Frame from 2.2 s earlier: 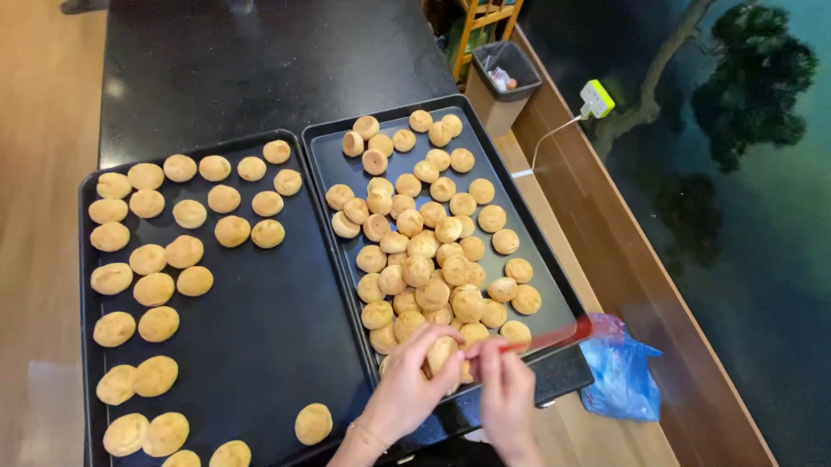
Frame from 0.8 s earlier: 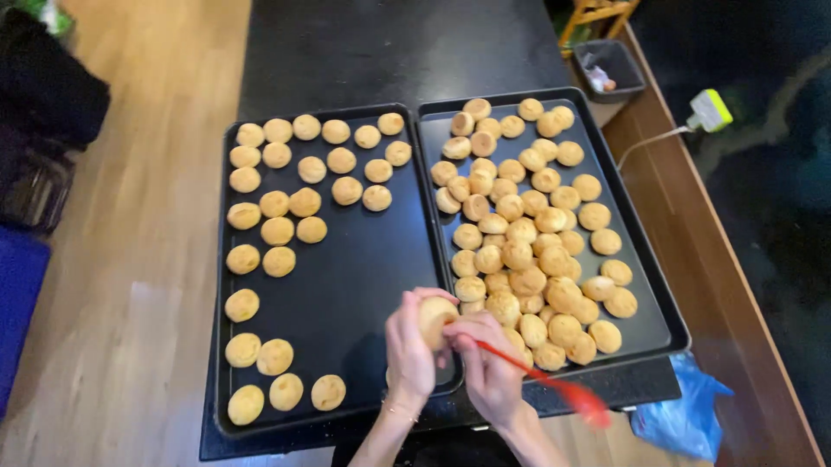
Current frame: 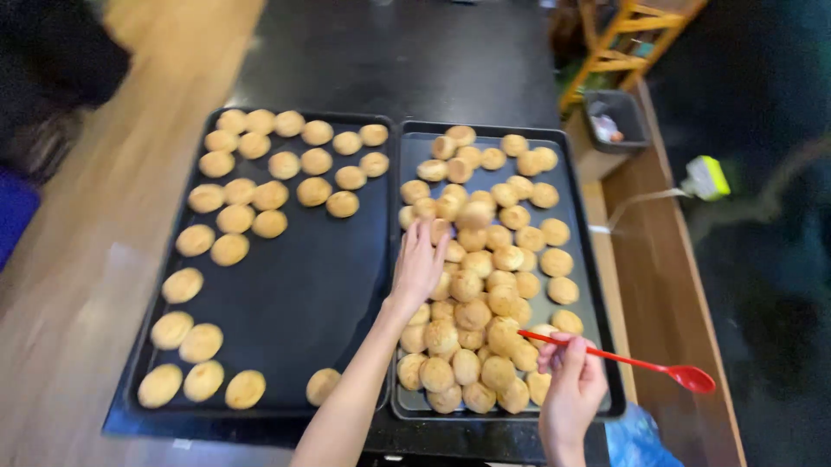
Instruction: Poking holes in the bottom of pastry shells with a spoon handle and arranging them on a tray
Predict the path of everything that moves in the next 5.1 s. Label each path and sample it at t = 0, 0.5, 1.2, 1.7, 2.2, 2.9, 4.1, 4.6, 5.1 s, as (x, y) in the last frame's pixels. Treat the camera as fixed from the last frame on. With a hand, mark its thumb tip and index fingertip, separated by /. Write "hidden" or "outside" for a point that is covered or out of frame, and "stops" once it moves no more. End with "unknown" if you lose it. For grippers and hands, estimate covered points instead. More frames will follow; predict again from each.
red long-handled spoon: (617, 358) (464, 329) (447, 389) (598, 368) (529, 322) (414, 384) (606, 343) (397, 329) (377, 411)
round golden pastry shell: (323, 387) (329, 384) (367, 374) (450, 258) hidden hidden hidden hidden hidden
round golden pastry shell: (200, 342) (200, 342) (200, 342) (200, 342) (252, 339) (355, 333) hidden hidden hidden
round golden pastry shell: (160, 385) (160, 385) (160, 385) (160, 385) (160, 385) (160, 385) (160, 385) (144, 370) (321, 342)
left hand: (444, 239)/(433, 224) (344, 390)/(326, 369) (359, 343)/(388, 365) (459, 265)/(458, 267) (237, 328)/(212, 303) (335, 314)/(361, 330) (310, 283)/(298, 262) (168, 361)/(145, 359) (313, 320)/(343, 338)
right hand: (580, 341)/(555, 339) (433, 335)/(415, 341) (392, 375)/(376, 377) (565, 347)/(539, 340) (497, 314)/(478, 318) (363, 351)/(352, 347) (576, 323)/(558, 326) (367, 328)/(349, 334) (331, 366)/(324, 359)

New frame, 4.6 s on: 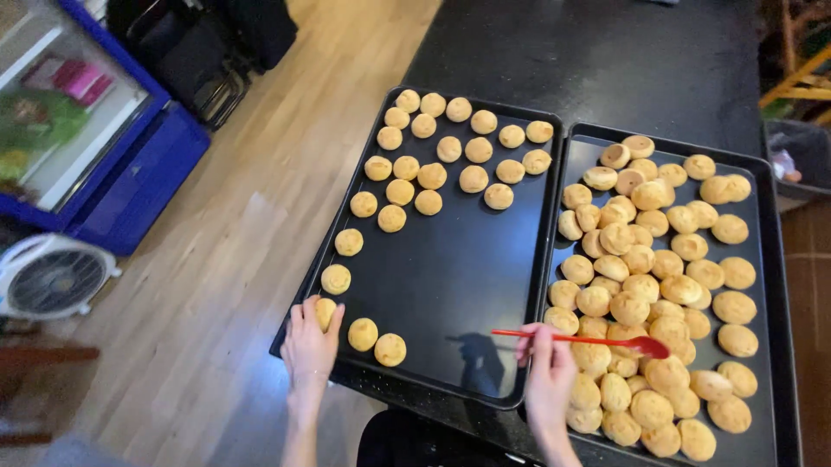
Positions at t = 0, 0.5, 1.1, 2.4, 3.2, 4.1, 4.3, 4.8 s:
red long-handled spoon: (580, 340) (607, 421) (810, 421) (689, 440) outside (616, 354) (616, 372) outside
round golden pastry shell: (323, 313) (537, 335) (681, 321) hidden hidden hidden hidden hidden
round golden pastry shell: (336, 279) (336, 279) (336, 279) (601, 364) (653, 306) hidden hidden hidden
round golden pastry shell: (362, 333) (362, 333) (362, 333) (362, 333) (362, 333) (356, 327) (408, 304) (619, 380)
left hand: (341, 310)/(324, 303) (529, 311)/(552, 337) (699, 328)/(686, 329) (604, 332)/(626, 363) (683, 315)/(664, 309) (364, 347)/(368, 313) (405, 299)/(413, 292) (613, 345)/(629, 381)
right hand: (547, 330)/(523, 330) (558, 361)/(543, 353) (778, 396)/(731, 386) (626, 382)/(606, 375) (810, 423)/(769, 409) (576, 344)/(548, 345) (568, 354)/(539, 351) (666, 414)/(629, 403)

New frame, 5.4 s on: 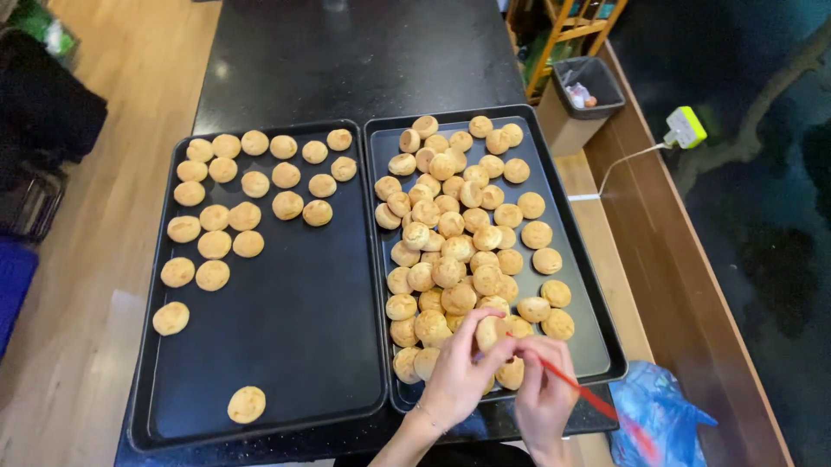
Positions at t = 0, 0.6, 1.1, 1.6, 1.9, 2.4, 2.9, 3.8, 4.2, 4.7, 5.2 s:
red long-handled spoon: (582, 392) (603, 327) (406, 353) (446, 372) (512, 352) (574, 298) (399, 322) (520, 332) (599, 269) (542, 269) (415, 318)
round golden pastry shell: (247, 405) (247, 405) (301, 362) (385, 338) (431, 314) hidden hidden hidden hidden hidden hidden
round golden pastry shell: (170, 318) (170, 318) (170, 318) (170, 318) (170, 318) (170, 318) (207, 330) (406, 312) hidden hidden hidden
round golden pastry shell: (178, 271) (178, 271) (178, 271) (178, 271) (178, 271) (178, 271) (178, 271) (178, 271) (178, 271) (178, 263) (324, 304)
round golden pastry shell: (212, 275) (212, 275) (212, 275) (212, 275) (212, 275) (212, 275) (212, 275) (212, 275) (212, 275) (212, 267) (312, 289)
left hand: (509, 340)/(506, 320) (396, 292)/(380, 263) (271, 350)/(302, 346) (373, 327)/(386, 345) (433, 308)/(438, 304) (321, 231)/(314, 218) (181, 320)/(204, 311) (415, 309)/(428, 302) (481, 210)/(460, 184) (229, 259)/(188, 248) (291, 280)/(321, 281)
right hand: (535, 348)/(515, 345) (566, 312)/(545, 315) (364, 348)/(346, 355) (387, 351)/(372, 357) (461, 324)/(446, 324) (544, 286)/(523, 293) (361, 322)/(346, 326) (469, 318)/(447, 321) (576, 258)/(554, 260) (513, 263)/(493, 271) (370, 305)/(352, 309)

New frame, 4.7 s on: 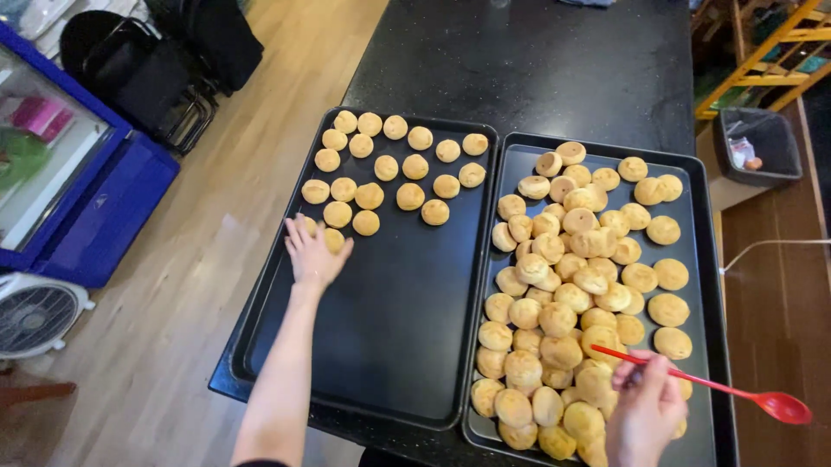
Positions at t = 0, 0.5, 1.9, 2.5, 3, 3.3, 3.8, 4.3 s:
red long-handled spoon: (701, 381) (556, 396) (728, 400) (600, 439) outside (766, 437) (690, 403) (522, 370)
round golden pastry shell: (305, 227) (435, 321) hidden hidden hidden hidden hidden hidden
round golden pastry shell: (332, 240) (417, 294) (417, 294) (492, 363) (561, 381) (587, 281) hidden hidden
round golden pastry shell: (338, 214) (338, 214) (338, 214) (338, 214) (338, 214) (338, 214) (335, 210) (382, 280)
left hand: (352, 240)/(320, 218) (420, 295)/(447, 303) (514, 291)/(506, 261) (485, 330)/(515, 360) (560, 358)/(578, 369) (594, 294)/(581, 264) (372, 227)/(343, 206) (367, 265)/(384, 265)
right hand: (662, 359)/(633, 357) (508, 361)/(483, 354) (698, 366)/(666, 349) (542, 389)/(515, 382) (598, 402)/(570, 389) (711, 400)/(675, 390) (643, 375)/(615, 369) (480, 343)/(457, 336)

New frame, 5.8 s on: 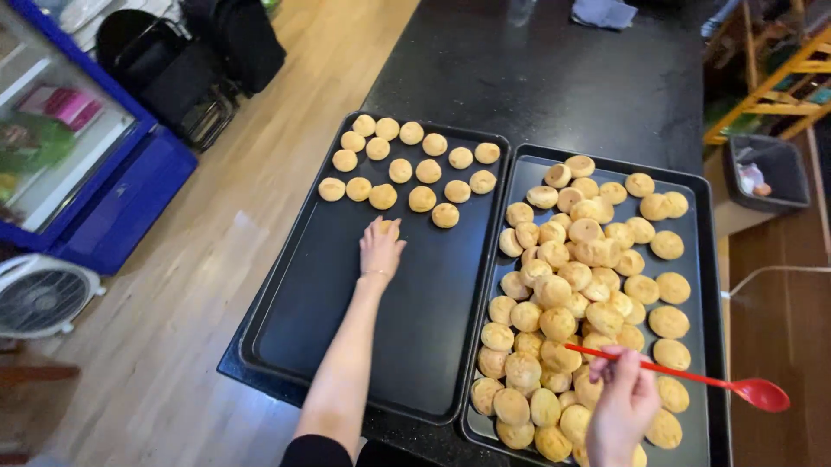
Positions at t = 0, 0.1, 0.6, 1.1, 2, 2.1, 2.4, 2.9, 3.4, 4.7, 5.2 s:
red long-handled spoon: (675, 372) (658, 370) (564, 422) (708, 374) (653, 359) (612, 348) (605, 372) (774, 461) (701, 375) (758, 458) (781, 427)
round golden pastry shell: (386, 228) (397, 231) (511, 345) (610, 361) hidden hidden hidden hidden hidden hidden hidden
round golden pastry shell: (444, 215) (444, 215) (444, 215) (444, 215) (474, 243) (492, 290) (528, 332) (672, 383) hidden hidden hidden
round golden pastry shell: (422, 198) (422, 198) (422, 198) (422, 198) (422, 198) (422, 198) (422, 198) (422, 198) (422, 198) (639, 406) hidden
left hand: (405, 241)/(397, 217) (406, 233)/(405, 225) (504, 327)/(530, 342) (604, 338)/(616, 353) (464, 224)/(479, 232) (479, 257)/(508, 280) (525, 300)/(542, 327) (688, 376)/(675, 376) (466, 201)/(464, 181) (649, 389)/(654, 384) (649, 286)/(639, 282)
right hand: (633, 353)/(605, 352) (609, 347)/(579, 345) (523, 366)/(509, 359) (639, 370)/(611, 367) (606, 330)/(576, 323) (568, 316)/(540, 307) (553, 335)/(534, 333) (740, 426)/(704, 412) (690, 359)/(664, 355) (681, 430)/(652, 421) (777, 411)/(743, 397)

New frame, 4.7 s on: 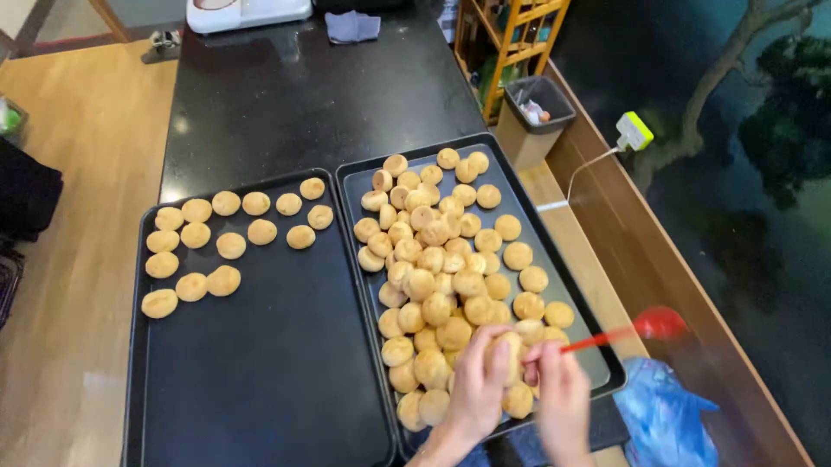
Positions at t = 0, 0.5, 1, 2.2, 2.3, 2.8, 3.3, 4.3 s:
red long-handled spoon: (600, 340) (614, 298) (478, 293) (576, 304) (578, 287) (640, 292) (581, 319) (378, 412)
round golden pastry shell: (223, 280) (223, 280) (251, 295) (483, 290) (503, 284) (515, 210) hidden hidden
round golden pastry shell: (158, 304) (158, 304) (158, 304) (158, 304) (158, 304) (158, 304) (158, 304) (301, 377)
left hand: (505, 339)/(511, 329) (476, 249)/(469, 249) (263, 294)/(245, 282) (489, 280)/(495, 279) (509, 271)/(513, 273) (529, 210)/(511, 217) (261, 248)/(253, 235) (252, 340)/(300, 358)
right hand: (549, 352)/(529, 357) (606, 289)/(585, 290) (445, 301)/(427, 309) (535, 293)/(510, 296) (543, 285)/(523, 291) (612, 277)/(592, 274) unknown

